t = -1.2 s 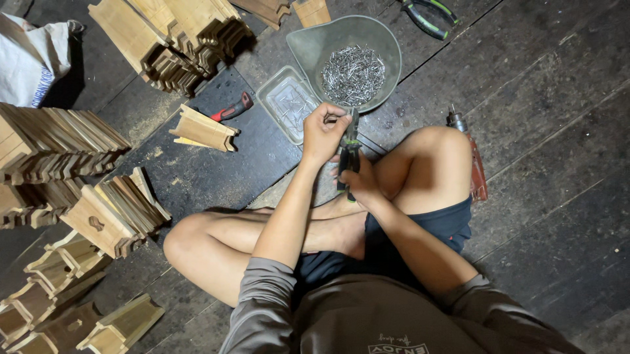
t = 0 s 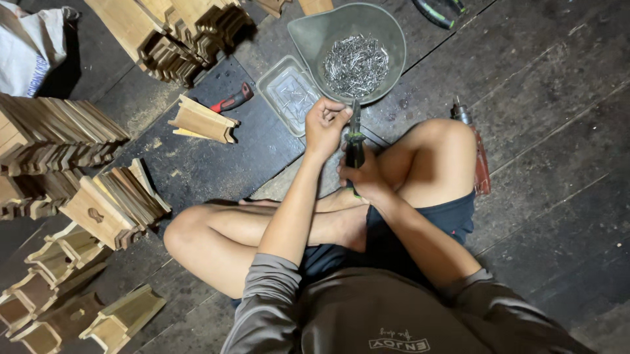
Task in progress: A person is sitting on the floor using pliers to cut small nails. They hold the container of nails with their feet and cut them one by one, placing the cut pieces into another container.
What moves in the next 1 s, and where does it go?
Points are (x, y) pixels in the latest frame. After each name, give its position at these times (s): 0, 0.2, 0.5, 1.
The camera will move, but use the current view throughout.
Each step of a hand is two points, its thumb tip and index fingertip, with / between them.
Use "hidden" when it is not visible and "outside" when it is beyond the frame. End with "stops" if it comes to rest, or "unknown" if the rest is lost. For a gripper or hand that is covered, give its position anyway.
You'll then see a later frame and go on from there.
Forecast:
black and green pliers: (354, 145) (354, 144) (362, 140) (375, 136)
left hand: (349, 108)/(343, 105) (347, 110)/(341, 107) (309, 101)/(303, 99) (344, 79)/(348, 76)
right hand: (337, 167)/(342, 150) (336, 167)/(341, 153) (338, 161)/(345, 146) (350, 153)/(358, 142)

